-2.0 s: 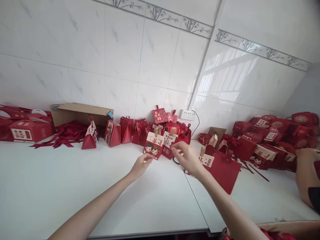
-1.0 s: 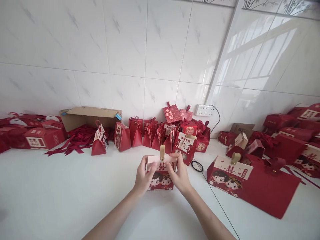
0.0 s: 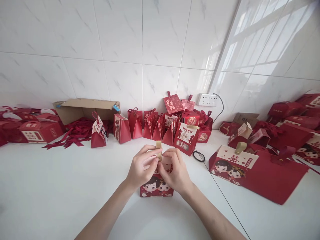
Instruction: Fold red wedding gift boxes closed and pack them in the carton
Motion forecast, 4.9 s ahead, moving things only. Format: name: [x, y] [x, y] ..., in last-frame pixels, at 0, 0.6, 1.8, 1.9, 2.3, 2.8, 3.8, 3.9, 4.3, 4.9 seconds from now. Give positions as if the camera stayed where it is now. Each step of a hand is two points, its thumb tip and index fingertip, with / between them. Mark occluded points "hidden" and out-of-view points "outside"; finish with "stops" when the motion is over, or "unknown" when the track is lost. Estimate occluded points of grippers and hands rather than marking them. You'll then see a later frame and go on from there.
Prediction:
red cartoon-couple gift box: [157, 180] [157, 180] [167, 162] [169, 153] [172, 146] [166, 145] [169, 146] [171, 149] [165, 149] [172, 168]
left hand: [157, 157]/[164, 150] [157, 160]/[164, 151] [159, 162]/[154, 145] [159, 161]/[151, 142] [158, 164]/[150, 142] [161, 162]/[150, 141] [162, 159]/[155, 148] [155, 150]/[158, 153] [150, 148]/[147, 157] [157, 153]/[160, 153]
right hand: [161, 162]/[163, 157] [165, 158]/[163, 160] [179, 145]/[180, 150] [188, 142]/[188, 146] [191, 145]/[190, 140] [181, 140]/[176, 141] [192, 140]/[187, 140] [192, 139]/[185, 139] [185, 142]/[183, 144] [183, 144]/[185, 152]

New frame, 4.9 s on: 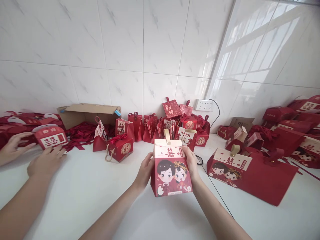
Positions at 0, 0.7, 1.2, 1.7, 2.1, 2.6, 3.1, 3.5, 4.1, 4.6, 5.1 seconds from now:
red cartoon-couple gift box: [171, 169] [166, 171] [167, 175] [167, 177] [162, 182] [162, 182] [162, 181] [162, 181] [162, 181] [162, 181] [163, 174]
left hand: [157, 155]/[160, 155] [157, 159]/[162, 157] [161, 163]/[164, 162] [160, 163]/[160, 158] [159, 161]/[153, 162] [159, 161]/[163, 156] [159, 161]/[163, 156] [160, 161]/[163, 155] [160, 161]/[163, 156] [160, 161]/[162, 156] [156, 159]/[153, 145]
right hand: [181, 146]/[183, 154] [179, 149]/[179, 155] [172, 150]/[174, 153] [170, 152]/[173, 154] [164, 159]/[168, 160] [163, 159]/[168, 160] [164, 160]/[168, 160] [164, 159]/[168, 160] [164, 160]/[168, 160] [163, 160]/[169, 160] [172, 151]/[176, 153]

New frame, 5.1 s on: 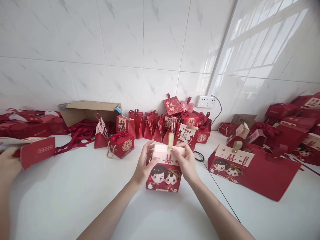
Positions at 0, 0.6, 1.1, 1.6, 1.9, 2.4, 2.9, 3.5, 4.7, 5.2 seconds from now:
red cartoon-couple gift box: [165, 170] [169, 160] [166, 148] [168, 145] [167, 149] [166, 150] [166, 150] [170, 148] [168, 158] [169, 159]
left hand: [158, 156]/[154, 141] [168, 173]/[161, 153] [149, 145]/[157, 145] [159, 153]/[156, 145] [159, 153]/[159, 146] [158, 152]/[157, 146] [157, 152]/[156, 146] [166, 173]/[159, 146] unknown
right hand: [174, 148]/[178, 150] [191, 140]/[186, 142] [187, 140]/[176, 138] [185, 140]/[174, 139] [181, 139]/[171, 142] [179, 140]/[168, 144] [180, 140]/[168, 142] [187, 147]/[177, 141] [190, 163]/[178, 147] [190, 164]/[179, 147]

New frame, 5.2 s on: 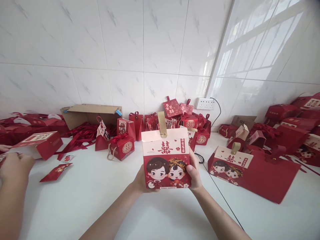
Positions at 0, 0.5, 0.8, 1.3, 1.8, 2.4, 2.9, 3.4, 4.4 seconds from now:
red cartoon-couple gift box: [167, 160] [167, 159] [167, 159] [167, 159] [163, 153] [161, 151] [237, 214] hidden hidden
right hand: [187, 165]/[177, 148] [187, 163]/[176, 148] [187, 163]/[176, 148] [187, 163]/[176, 148] [176, 144]/[167, 147] [173, 153]/[170, 142] outside/[259, 236] unknown

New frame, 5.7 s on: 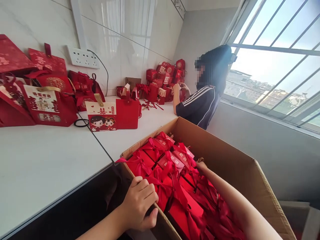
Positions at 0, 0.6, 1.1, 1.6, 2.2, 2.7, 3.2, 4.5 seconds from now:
red cartoon-couple gift box: [102, 117] [102, 117] [98, 123] [4, 169] outside [1, 148] outside hidden
red gift box with window and cream flap: [49, 106] [49, 106] [49, 106] [49, 106] [49, 106] [49, 106] [49, 106] outside
left hand: [154, 206]/[155, 204] [146, 196]/[151, 188] outside/[6, 152] outside outside outside outside unknown

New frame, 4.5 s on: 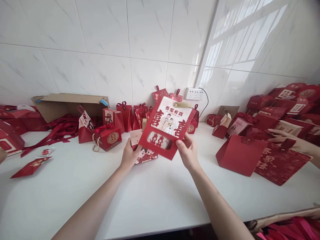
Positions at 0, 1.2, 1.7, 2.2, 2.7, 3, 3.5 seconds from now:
red cartoon-couple gift box: hidden [153, 172] [152, 171] [158, 158] [163, 151] [164, 150] [189, 220]
red gift box with window and cream flap: [166, 127] [177, 129] stops
right hand: [177, 140]/[175, 131] [160, 150]/[158, 151] [160, 150]/[157, 150] [171, 140]/[169, 142] [169, 140]/[168, 141] [172, 140]/[175, 133] [221, 228]/[214, 215]

